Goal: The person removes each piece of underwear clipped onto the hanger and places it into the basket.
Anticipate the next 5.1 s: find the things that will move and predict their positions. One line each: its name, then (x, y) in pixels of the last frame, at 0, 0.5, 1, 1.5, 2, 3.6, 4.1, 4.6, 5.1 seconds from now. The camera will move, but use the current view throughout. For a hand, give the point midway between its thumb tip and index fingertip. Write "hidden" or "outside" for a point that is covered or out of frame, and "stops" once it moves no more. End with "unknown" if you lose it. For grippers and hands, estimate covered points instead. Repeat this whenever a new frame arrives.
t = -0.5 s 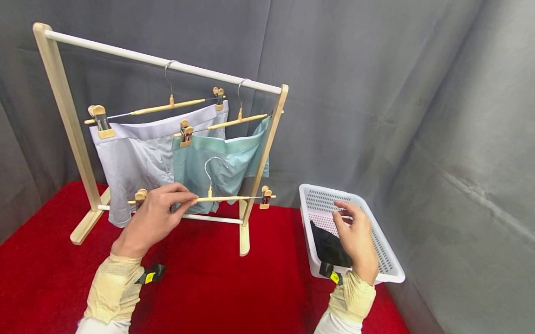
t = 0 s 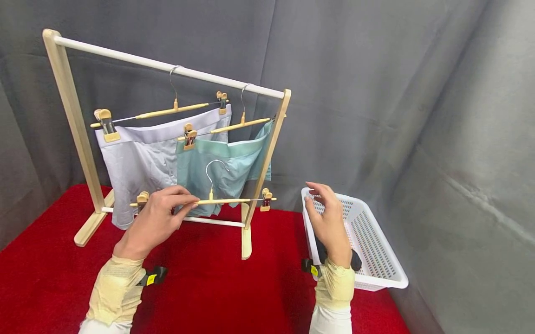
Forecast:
wooden clip hanger: (211, 201) (211, 201) (208, 201) (208, 202) (201, 211) (25, 197) (42, 156) (62, 124) (81, 100)
left hand: (204, 204) (202, 204) (200, 203) (200, 205) (190, 214) (24, 194) (29, 159) (49, 128) (72, 109)
right hand: (307, 189) (295, 146) (287, 105) (281, 100) stops

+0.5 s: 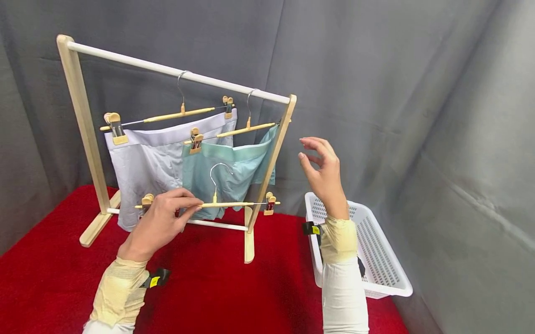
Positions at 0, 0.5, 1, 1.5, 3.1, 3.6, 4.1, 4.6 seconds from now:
wooden clip hanger: (215, 204) (212, 203) (212, 205) (205, 214) (35, 196) (52, 157) (73, 126) (91, 103)
left hand: (207, 207) (204, 206) (205, 208) (194, 217) (34, 194) (40, 160) (60, 130) (82, 112)
right hand: (300, 150) (292, 110) (286, 105) stops

